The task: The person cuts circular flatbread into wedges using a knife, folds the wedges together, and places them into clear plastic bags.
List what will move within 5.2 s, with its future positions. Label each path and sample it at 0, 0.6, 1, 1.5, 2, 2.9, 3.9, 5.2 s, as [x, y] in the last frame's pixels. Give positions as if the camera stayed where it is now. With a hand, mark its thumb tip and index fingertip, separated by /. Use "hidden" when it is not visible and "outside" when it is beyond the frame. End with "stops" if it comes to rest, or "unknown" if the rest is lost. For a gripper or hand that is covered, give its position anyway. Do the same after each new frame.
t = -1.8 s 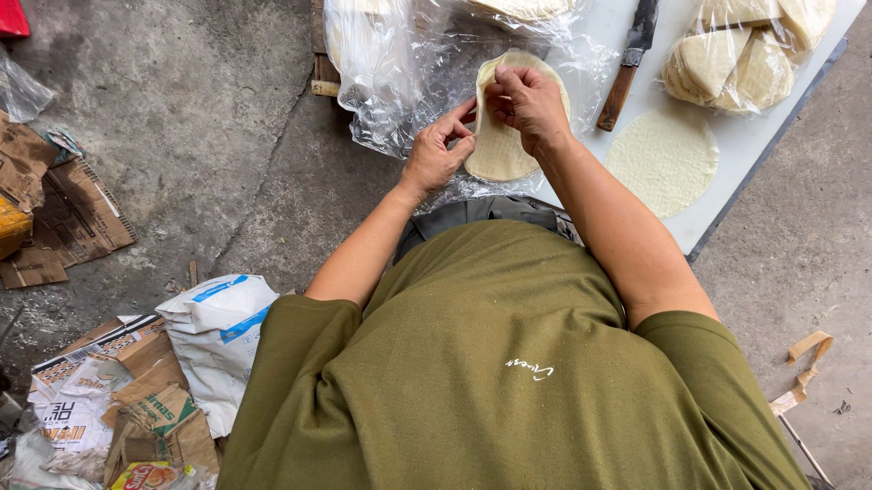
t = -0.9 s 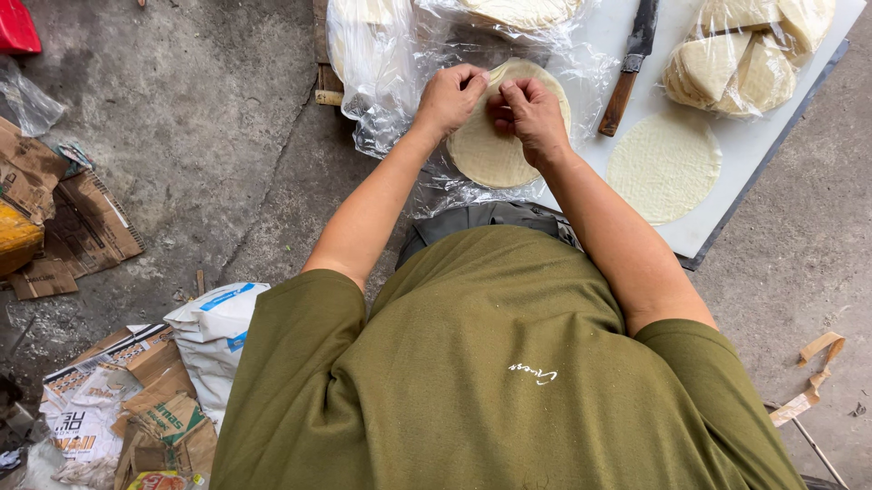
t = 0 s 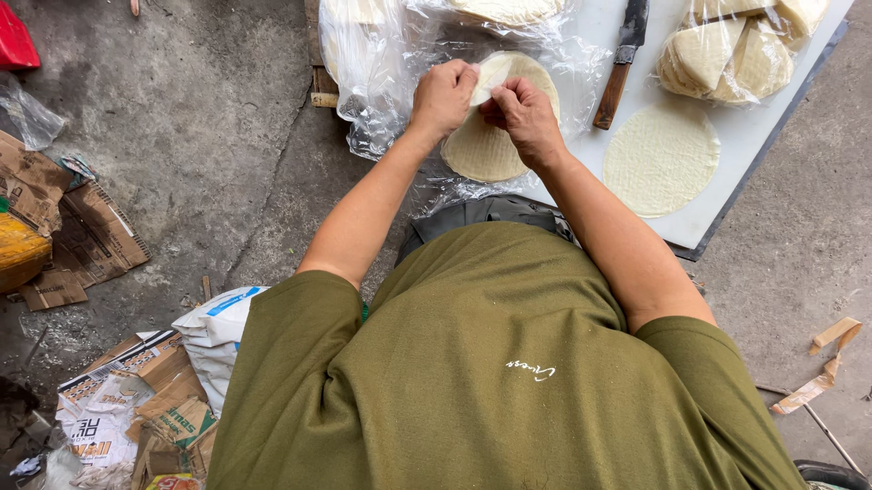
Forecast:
stack of round flatbreads: [496, 133] [503, 130] [503, 118] [498, 109] [496, 92] [507, 120] [488, 112] [491, 97]
thin round flatbread: [500, 116] [507, 114] [507, 105] [504, 96] [506, 103] [515, 110] [519, 109] [645, 161]
left hand: [476, 66]/[471, 79] [477, 82]/[471, 88] [477, 94]/[472, 93] [475, 90]/[455, 83] [466, 83]/[464, 93] [484, 100]/[481, 79] [457, 76]/[461, 84] [467, 73]/[439, 48]
right hand: [499, 87]/[494, 93] [485, 96]/[490, 100] [489, 85]/[499, 82] [489, 86]/[494, 90] [500, 96]/[509, 91] [486, 82]/[496, 73] [546, 84]/[547, 93] [706, 158]/[708, 146]

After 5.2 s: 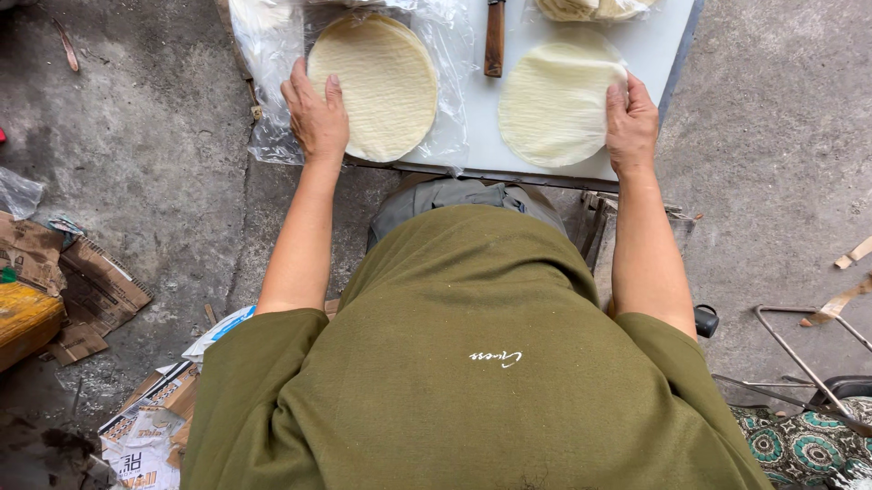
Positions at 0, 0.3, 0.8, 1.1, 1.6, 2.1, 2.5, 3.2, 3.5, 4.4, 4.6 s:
left hand: [334, 75]/[299, 59] [332, 76]/[295, 58] [347, 74]/[314, 54] [453, 107]/[447, 90] [424, 150]/[412, 132] [375, 140]/[361, 125] [363, 138]/[344, 121] [325, 131]/[326, 120] [327, 144]/[325, 124] [349, 133]/[333, 119] [351, 135]/[329, 113]
right hand: [610, 85]/[612, 69] [616, 82]/[638, 54] [611, 83]/[637, 49] [615, 79]/[638, 46] [605, 95]/[636, 68] [598, 93]/[621, 88] [605, 97]/[631, 77] [493, 129]/[501, 112] [344, 168]/[352, 145] [357, 137]/[368, 132] [347, 126]/[353, 127]

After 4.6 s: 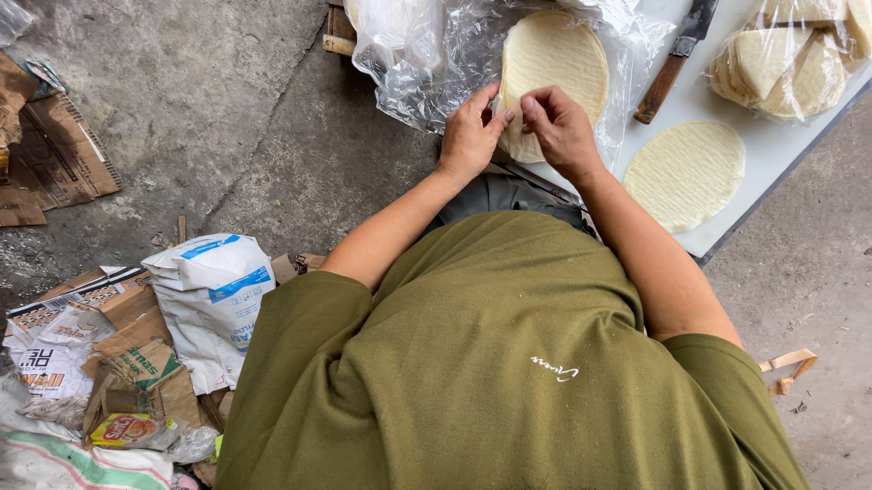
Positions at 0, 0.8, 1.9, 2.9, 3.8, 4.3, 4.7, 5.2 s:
stack of round flatbreads: [553, 87] [558, 87] [549, 89] [551, 107] [551, 116] [540, 109] [538, 104] [502, 63]
thin round flatbread: [556, 82] [562, 81] [561, 90] [558, 104] [559, 113] [548, 109] [585, 109] [726, 125]
left hand: [513, 110]/[499, 78] [516, 101]/[512, 81] [505, 90]/[498, 92] [515, 97]/[504, 100] [530, 98]/[519, 90] [527, 77]/[500, 78] [502, 68]/[485, 71] [465, 29]/[435, 22]
right hand: [525, 102]/[522, 105] [514, 101]/[517, 96] [537, 97]/[541, 94] [553, 100]/[562, 94] [538, 84]/[552, 81] [539, 82]/[558, 82] [635, 87]/[640, 87] [789, 106]/[774, 119]

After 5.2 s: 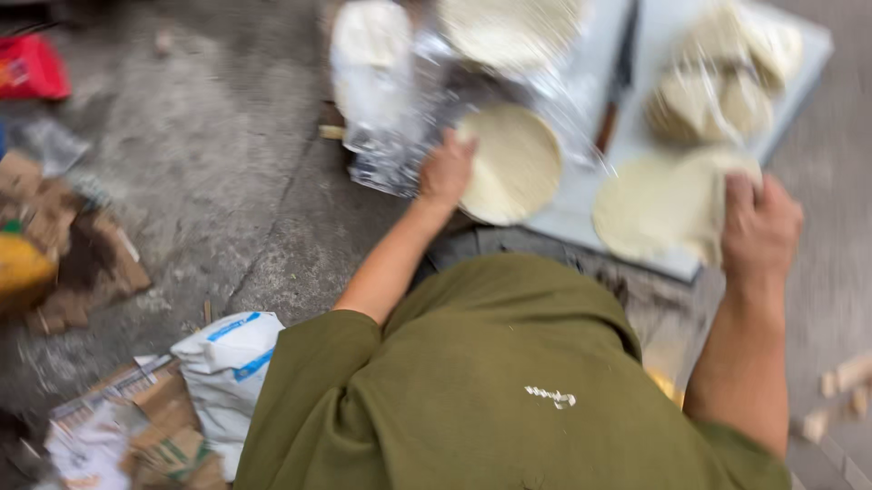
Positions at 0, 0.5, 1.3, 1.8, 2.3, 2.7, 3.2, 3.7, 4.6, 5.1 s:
stack of round flatbreads: [507, 165] [507, 170] [518, 181] [518, 181] [518, 181] [518, 181] [518, 181] [515, 188] [525, 186] [524, 184]
thin round flatbread: [692, 201] [671, 226] [649, 278] [651, 240] [649, 241] [647, 241] [655, 236] stops
thin round flatbread: [507, 163] [507, 169] [518, 180] [518, 180] [518, 180] [518, 180] [518, 180] [515, 185] [526, 181] [524, 180]
left hand: [474, 143]/[451, 139] [488, 149]/[458, 139] [634, 282]/[657, 252] [623, 216]/[616, 202] [607, 214]/[608, 201] [597, 211]/[609, 201] [512, 177]/[510, 158] [465, 181]/[466, 178] [488, 204]/[482, 177] [484, 209]/[479, 170]
right hand: [735, 184]/[730, 194] [730, 223]/[714, 210] [670, 280]/[664, 270] [686, 260]/[689, 255] [674, 264]/[691, 258] [671, 265]/[690, 261] [642, 246]/[654, 240] [509, 215]/[512, 198] [493, 217]/[493, 210] [490, 216]/[491, 210]

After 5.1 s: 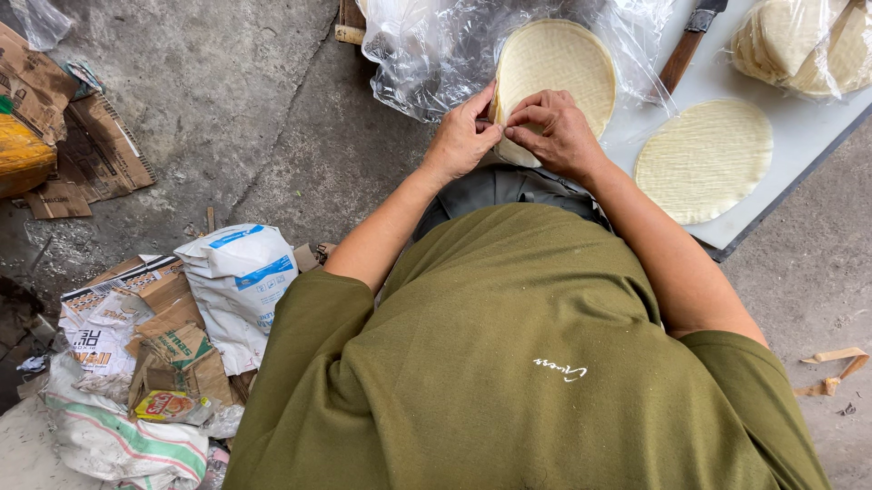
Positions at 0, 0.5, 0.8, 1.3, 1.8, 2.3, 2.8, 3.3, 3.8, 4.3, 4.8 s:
thin round flatbread: [555, 87] [554, 87] [552, 86] [555, 82] [554, 86] [556, 86] [563, 91] [558, 94] [571, 95] [581, 92] [618, 130]
left hand: [502, 125]/[497, 73] [506, 118]/[474, 68] [508, 112]/[492, 116] [503, 110]/[489, 118] [503, 105]/[487, 104] [504, 88]/[496, 87] [515, 99]/[505, 96] [520, 61]/[502, 50] [518, 74]/[506, 61] [523, 65]/[520, 58] [515, 61]/[517, 61]
right hand: [509, 135]/[510, 127] [515, 127]/[519, 125] [516, 126]/[520, 122] [515, 104]/[521, 100] [502, 108]/[508, 99] [524, 101]/[529, 100] [524, 85]/[538, 72] [558, 104]/[563, 109] [577, 71]/[571, 69] [595, 85]/[587, 89] [648, 147]/[634, 150]

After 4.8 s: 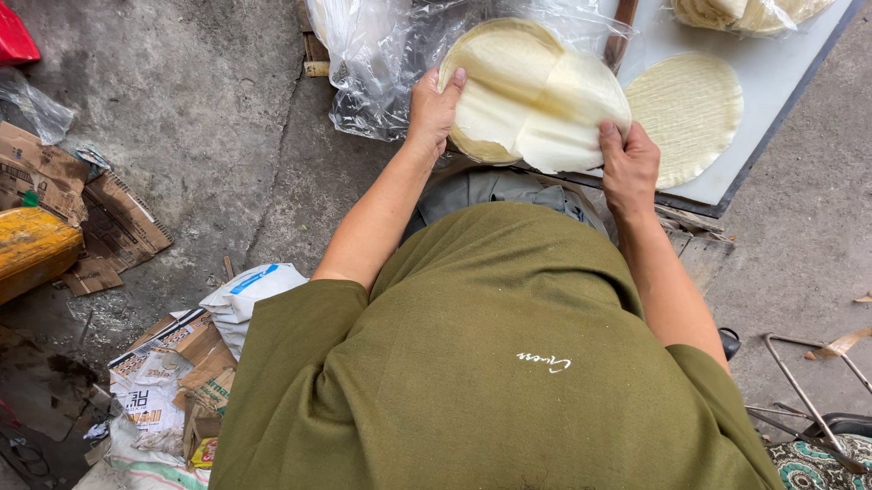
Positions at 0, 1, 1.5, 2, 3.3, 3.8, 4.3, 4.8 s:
thin round flatbread: [572, 114] [775, 189] [691, 122] [700, 111] [647, 123] stops
thin round flatbread: hidden [494, 85] [494, 74] [494, 74] [500, 75] [512, 78] [521, 84] [577, 75]
left hand: [463, 70]/[467, 68] [458, 60]/[437, 57] [466, 60]/[434, 30] [465, 59]/[434, 32] [435, 101]/[434, 80] [465, 103]/[449, 86] [462, 105]/[441, 83] [456, 71]/[440, 79]
right hand: [607, 125]/[597, 129] [776, 175]/[763, 174] [719, 112]/[711, 102] [726, 110]/[724, 100] [464, 124]/[471, 119] [459, 101]/[473, 87] [514, 74]/[527, 66] [603, 33]/[610, 38]

